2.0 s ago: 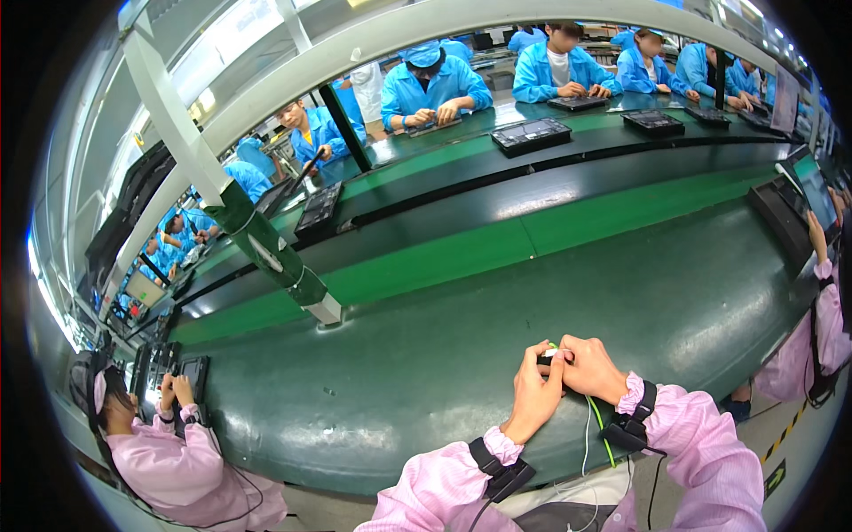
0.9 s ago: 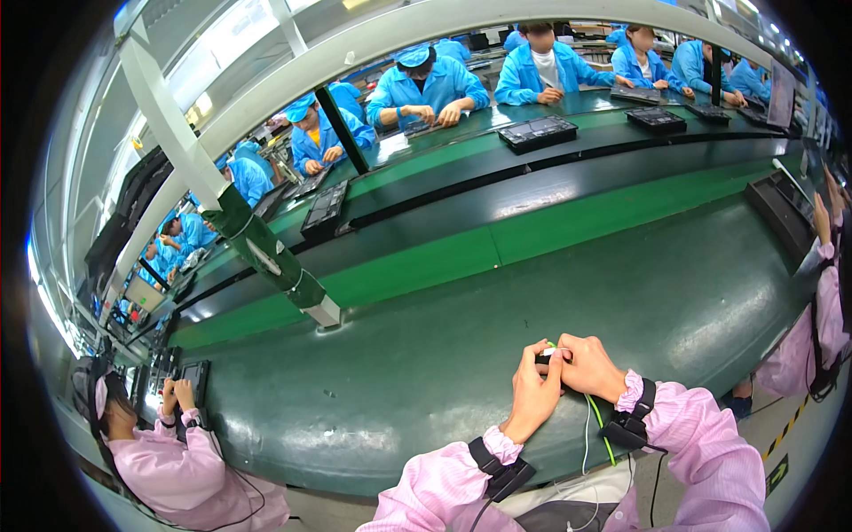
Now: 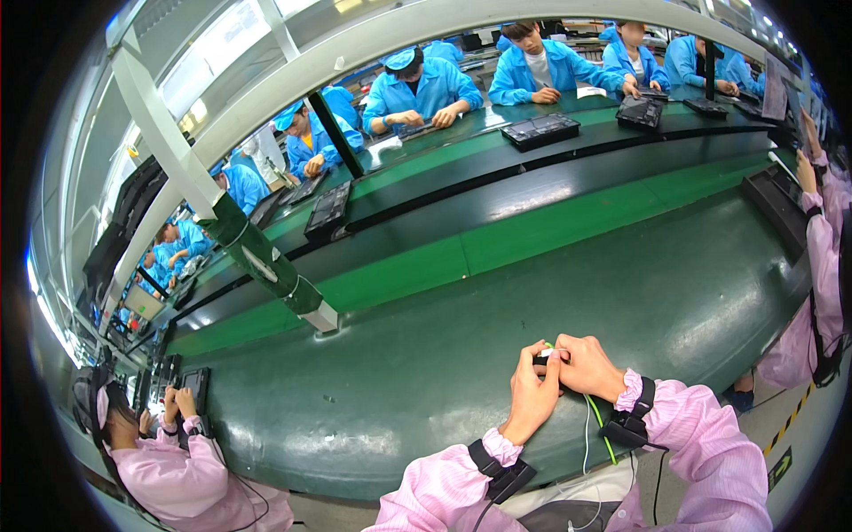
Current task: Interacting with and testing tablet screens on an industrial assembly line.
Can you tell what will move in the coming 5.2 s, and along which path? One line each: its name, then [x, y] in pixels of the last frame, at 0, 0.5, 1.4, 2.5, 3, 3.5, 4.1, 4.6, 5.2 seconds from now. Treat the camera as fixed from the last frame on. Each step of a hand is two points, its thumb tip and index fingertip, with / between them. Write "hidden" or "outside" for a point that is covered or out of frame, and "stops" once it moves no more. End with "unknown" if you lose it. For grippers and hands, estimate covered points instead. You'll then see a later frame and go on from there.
white earphone cable with USB-C plug: [547, 352] [546, 352] [545, 351] [539, 346] [551, 364] [550, 349] [556, 346] stops
right hand: [551, 358]/[565, 358] [547, 359]/[566, 358] [550, 356]/[568, 357] [550, 350]/[561, 352] [557, 371]/[571, 374] [553, 354]/[570, 359] [561, 348]/[578, 353] stops

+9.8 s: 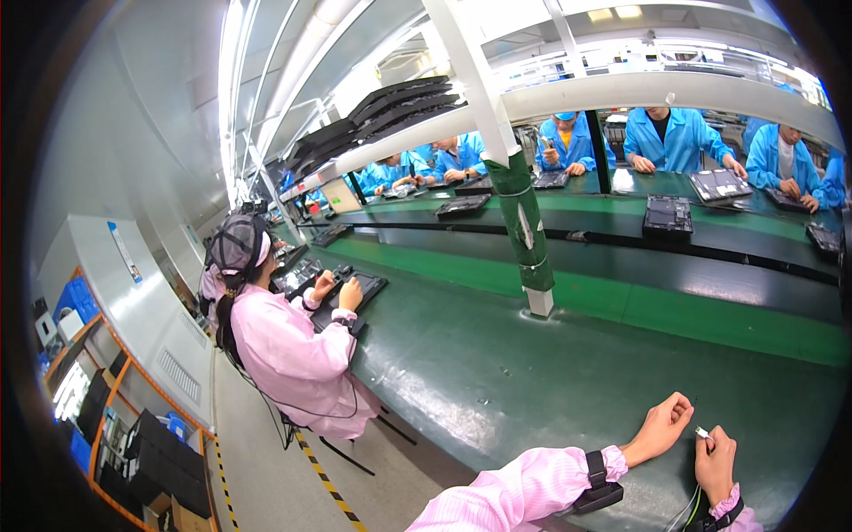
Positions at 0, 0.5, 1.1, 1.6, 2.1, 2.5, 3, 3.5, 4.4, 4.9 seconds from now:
white earphone cable with USB-C plug: [703, 434] [701, 433] [693, 435] [688, 434] [685, 434] [682, 434] [680, 433] [729, 486] hidden hidden
green charging cable: [696, 508] [695, 506] [688, 511] [683, 511] [680, 513] [678, 513] [676, 511] [731, 474] hidden hidden
left hand: [689, 408]/[685, 407] [688, 408]/[684, 407] [681, 412]/[678, 409] [677, 411]/[671, 409] [673, 411]/[667, 408] [673, 410]/[667, 408] [671, 409]/[666, 408] [698, 414]/[688, 402] [756, 444]/[763, 401] [542, 468]/[540, 426]
right hand: [703, 438]/[710, 449] [703, 438]/[710, 449] [693, 441]/[700, 448] [690, 442]/[695, 447] [687, 442]/[690, 447] [685, 440]/[689, 445] [683, 440]/[688, 446] [723, 489]/[724, 505] unknown

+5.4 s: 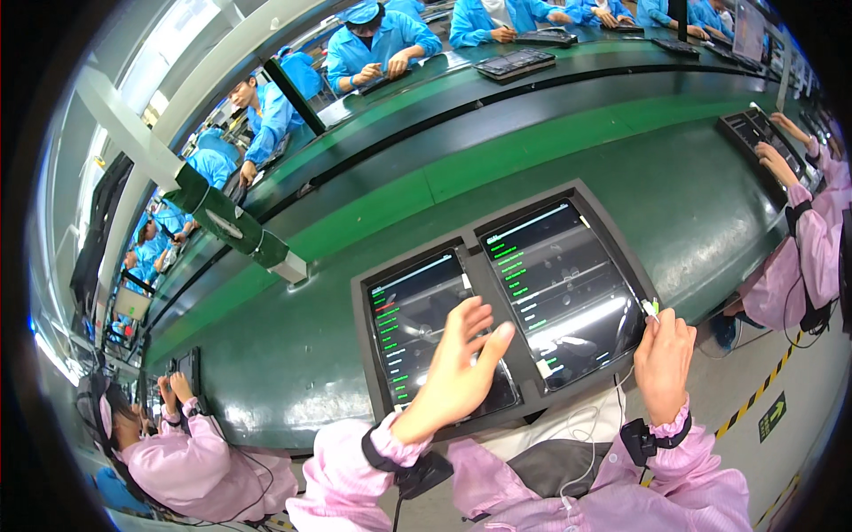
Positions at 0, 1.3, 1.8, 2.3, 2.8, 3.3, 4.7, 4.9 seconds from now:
white earphone cable with USB-C plug: [650, 310] [717, 324] [730, 344] [681, 377] [607, 420] [474, 475] [549, 440] [571, 420]
green charging cable: [655, 305] [709, 320] [719, 335] [667, 373] [588, 411] [467, 458] stops
black-screen tablet: [433, 335] [430, 328] [431, 328] [427, 310] [437, 346] [449, 361] [445, 360] [442, 359]
left hand: [503, 332]/[478, 297] [527, 402]/[517, 365] [517, 429]/[512, 392] [503, 407]/[498, 389] [519, 433]/[533, 403] [400, 307]/[389, 281] [414, 351]/[390, 283] [412, 364]/[390, 287]
right hand: [652, 326]/[655, 329] [706, 324]/[708, 350] [717, 341]/[712, 345] [660, 381]/[660, 388] [583, 429]/[604, 431] [484, 481]/[498, 482] [545, 445]/[550, 447] [568, 425]/[560, 435]

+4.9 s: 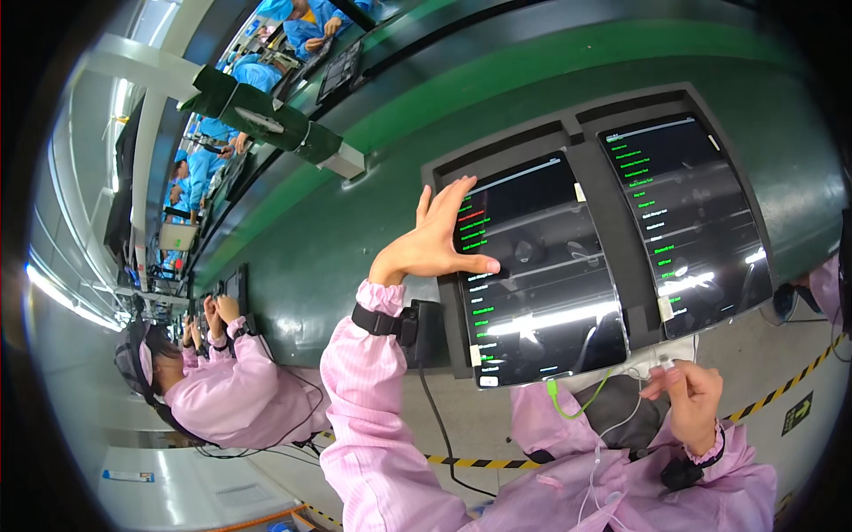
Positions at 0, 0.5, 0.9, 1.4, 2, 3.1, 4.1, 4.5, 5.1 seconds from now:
white earphone cable with USB-C plug: [667, 364] [713, 348] [714, 343] [714, 330] [713, 330] [720, 332] [713, 331] stops
black-screen tablet: [539, 271] [548, 270] [594, 224] stops
black-screen tablet: [688, 223] [688, 223] [688, 223] [694, 230] [692, 230] [705, 218] stops
left hand: [494, 273]/[468, 178] [492, 272]/[468, 181] [535, 191]/[500, 140] [653, 159]/[604, 117] [656, 197]/[612, 120] [633, 306]/[646, 226] [649, 309]/[657, 247] [645, 297]/[646, 235] [646, 305]/[639, 238]
right hand: [664, 371]/[651, 380] [708, 359]/[704, 352] [715, 353]/[710, 361] [709, 341]/[700, 352] [717, 334]/[707, 346] [662, 420]/[655, 407] [739, 345]/[734, 348] [711, 345]/[709, 348] [711, 339]/[706, 349]

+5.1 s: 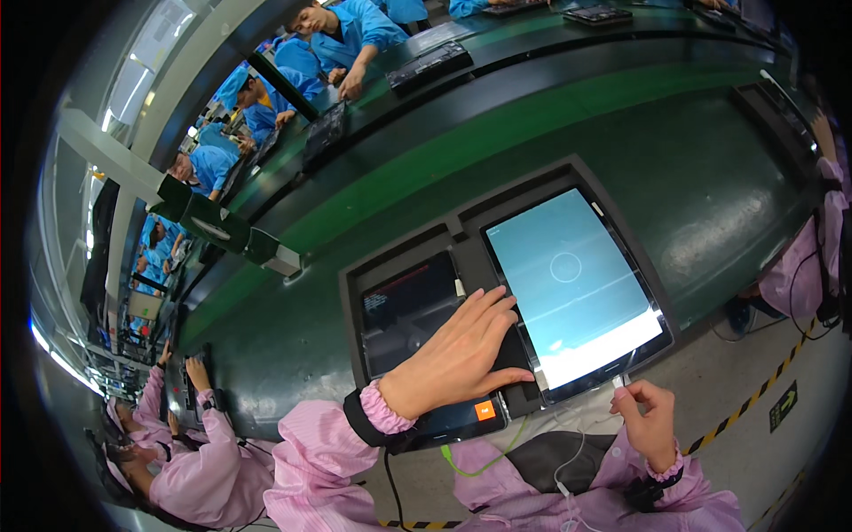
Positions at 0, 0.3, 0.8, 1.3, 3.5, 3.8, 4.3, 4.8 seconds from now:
white earphone cable with USB-C plug: [618, 383] [618, 383] [618, 384] [621, 383] [632, 411] [635, 406] [641, 384] [558, 451]
green charging cable: [453, 463] [453, 463] [453, 463] [453, 463] [621, 391] [621, 389] [625, 383] [619, 388]
left hand: [527, 377]/[512, 321] [526, 377]/[512, 322] [546, 409]/[547, 358] [572, 405]/[582, 326] [527, 250]/[497, 208] [531, 247]/[494, 207] [548, 287]/[505, 209] [501, 273]/[463, 202]
right hand: [617, 392]/[616, 401] [616, 392]/[615, 402] [615, 392]/[611, 404] [619, 394]/[609, 406] [622, 414]/[645, 427] [626, 409]/[648, 423] [627, 394]/[652, 408] [552, 464]/[552, 474]

